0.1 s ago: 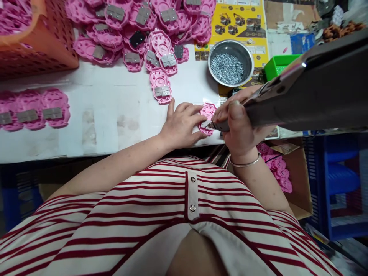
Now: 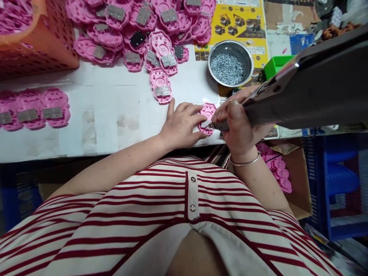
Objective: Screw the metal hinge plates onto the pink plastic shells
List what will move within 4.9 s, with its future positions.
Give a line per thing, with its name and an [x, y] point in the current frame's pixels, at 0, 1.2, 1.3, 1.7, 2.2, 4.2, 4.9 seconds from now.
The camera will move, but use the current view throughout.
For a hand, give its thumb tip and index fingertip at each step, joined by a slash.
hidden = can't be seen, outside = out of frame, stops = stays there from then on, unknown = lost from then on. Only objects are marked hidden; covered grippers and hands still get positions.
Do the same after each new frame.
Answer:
grey electric screwdriver: [299, 94] [298, 86] [298, 84] [303, 74] [325, 95] [303, 106] [326, 117]
right hand: [230, 102]/[224, 104] [246, 95]/[244, 92] [244, 95]/[243, 92] [237, 100]/[237, 96] [271, 99]/[264, 87] [241, 110]/[239, 94] unknown

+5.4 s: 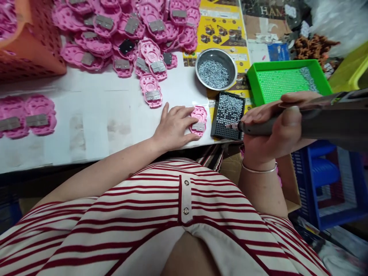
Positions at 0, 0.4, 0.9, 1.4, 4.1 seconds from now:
grey electric screwdriver: [311, 123] [312, 124] [310, 131] [281, 108] hidden
left hand: [200, 136]/[199, 123] [203, 140]/[198, 125] [202, 140]/[199, 120] [203, 138]/[201, 123] [134, 24]/outside
right hand: [282, 109]/[277, 98] [275, 115]/[278, 105] [288, 117]/[279, 107] [229, 110]/[229, 95] unknown

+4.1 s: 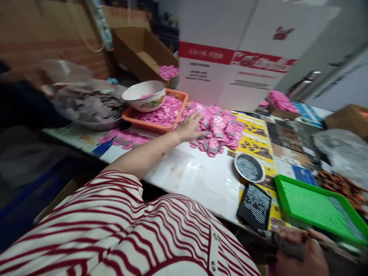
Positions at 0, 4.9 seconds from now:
left hand: [205, 134]/[204, 116] [185, 166]/[184, 158]

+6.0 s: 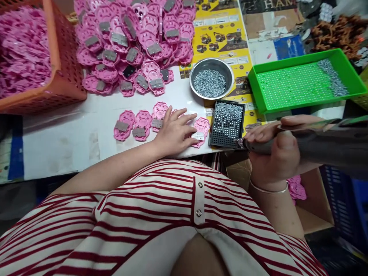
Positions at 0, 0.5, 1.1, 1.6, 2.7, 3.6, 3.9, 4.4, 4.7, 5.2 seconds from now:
grey electric screwdriver: hidden hidden [314, 143] [308, 145] [277, 130] [275, 123] [271, 136] [257, 142] [260, 141] [263, 137]
left hand: [197, 140]/[196, 132] [199, 142]/[196, 135] [198, 141]/[196, 135] [200, 141]/[199, 130] [203, 140]/[203, 134] [203, 138]/[203, 135] [207, 144]/[208, 128] [206, 144]/[201, 142] [205, 147]/[204, 131] [205, 145]/[204, 134]

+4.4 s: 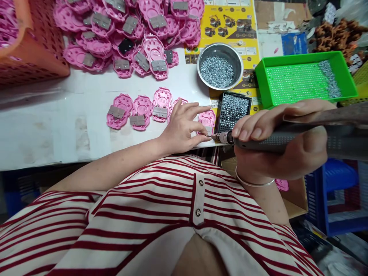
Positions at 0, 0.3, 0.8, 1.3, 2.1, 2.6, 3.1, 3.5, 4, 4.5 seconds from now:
grey electric screwdriver: [299, 136] [295, 136] [290, 132] [295, 128] [334, 142] [325, 152] [304, 146] [287, 142] [278, 129] [283, 125]
left hand: [210, 138]/[205, 135] [208, 141]/[207, 125] [207, 138]/[207, 127] [206, 137]/[210, 129] [206, 139]/[209, 130] [215, 144]/[217, 124] [210, 147]/[204, 144] [205, 141]/[205, 125] [206, 137]/[205, 127] [206, 136]/[204, 127]
right hand: [303, 124]/[292, 111] [269, 127]/[265, 115] [249, 127]/[247, 112] [238, 124]/[242, 111] [297, 126]/[297, 118] [349, 138]/[334, 130] unknown

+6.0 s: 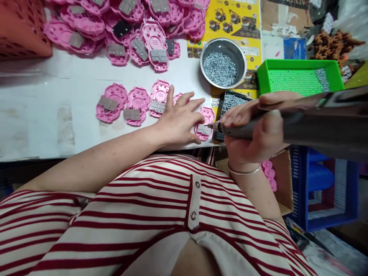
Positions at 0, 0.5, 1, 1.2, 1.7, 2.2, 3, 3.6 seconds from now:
grey electric screwdriver: [296, 124] [290, 114] [296, 115] [307, 141] [309, 158] [306, 159] [303, 160] [318, 160]
pink shell with hinge plate: [204, 124] [204, 124] [204, 124] [204, 120] [189, 42] stops
pink shell with hinge plate: [179, 101] [179, 101] [179, 101] [179, 101] [179, 101] [189, 114] [193, 117] [198, 121]
left hand: [201, 138]/[202, 125] [202, 136]/[203, 125] [202, 137]/[203, 125] [202, 134]/[200, 122] [181, 78]/[177, 69] [190, 118]/[187, 116] [191, 122]/[192, 120] [194, 125]/[195, 125]
right hand: [267, 117]/[265, 97] [235, 107]/[233, 95] [245, 113]/[246, 93] [305, 135]/[301, 115] [328, 152]/[322, 135] unknown

